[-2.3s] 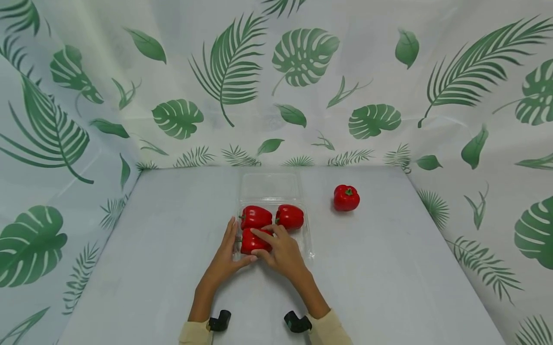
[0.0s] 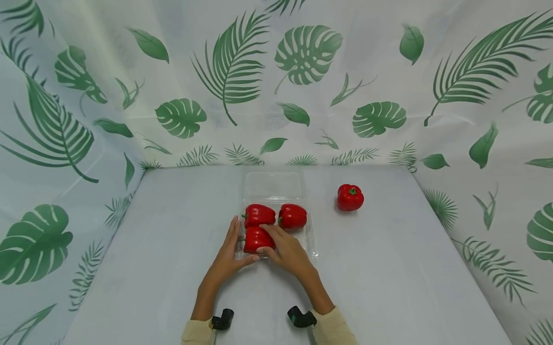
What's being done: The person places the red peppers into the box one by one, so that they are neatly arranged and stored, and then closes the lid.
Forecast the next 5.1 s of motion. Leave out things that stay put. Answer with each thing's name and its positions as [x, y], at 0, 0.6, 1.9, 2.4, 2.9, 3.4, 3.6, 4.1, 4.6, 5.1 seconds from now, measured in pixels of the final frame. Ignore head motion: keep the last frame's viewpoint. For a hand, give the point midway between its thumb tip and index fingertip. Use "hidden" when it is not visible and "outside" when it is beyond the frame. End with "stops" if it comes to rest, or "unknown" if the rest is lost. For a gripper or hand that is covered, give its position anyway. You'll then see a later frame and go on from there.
right hand: [269, 237] [269, 232] [269, 239] [267, 238] [267, 239] [268, 239] [267, 240] [270, 240] [274, 240] [299, 225]

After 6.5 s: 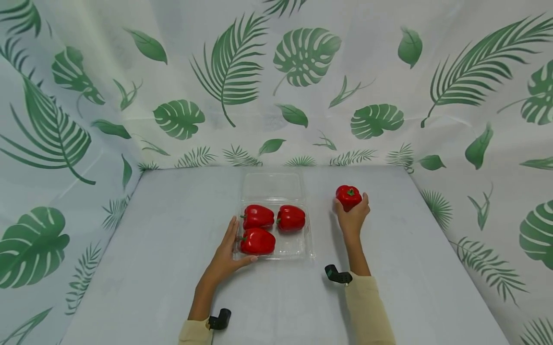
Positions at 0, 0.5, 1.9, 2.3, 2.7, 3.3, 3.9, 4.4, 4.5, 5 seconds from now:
red bell pepper: [348, 197] [349, 197] [335, 205] [313, 215] [300, 228] [295, 237] [292, 239] stops
right hand: [359, 197] [357, 197] [345, 206] [327, 216] [313, 227] [300, 236] stops

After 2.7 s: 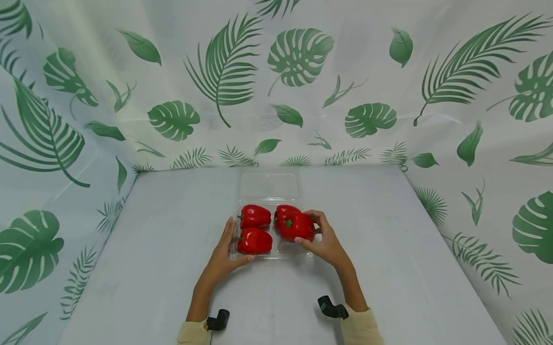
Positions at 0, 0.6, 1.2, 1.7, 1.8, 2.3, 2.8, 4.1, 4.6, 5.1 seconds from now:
red bell pepper: [296, 227] [291, 236] [289, 238] stops
clear plastic hinged box lid: [269, 185] [269, 185] [269, 185] [269, 185] [269, 185] [269, 185] [269, 185] [269, 185] [269, 184] [270, 170]
right hand: [309, 226] [297, 235] [294, 237] [295, 236] [295, 236] [295, 236] [302, 228] [314, 188] [311, 186] [315, 183]

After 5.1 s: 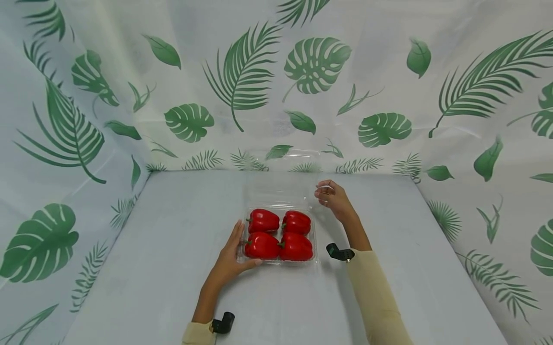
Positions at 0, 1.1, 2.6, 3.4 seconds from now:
clear plastic hinged box lid: [282, 175] [279, 231] stops
right hand: [325, 190] [327, 220] [327, 263] [326, 262]

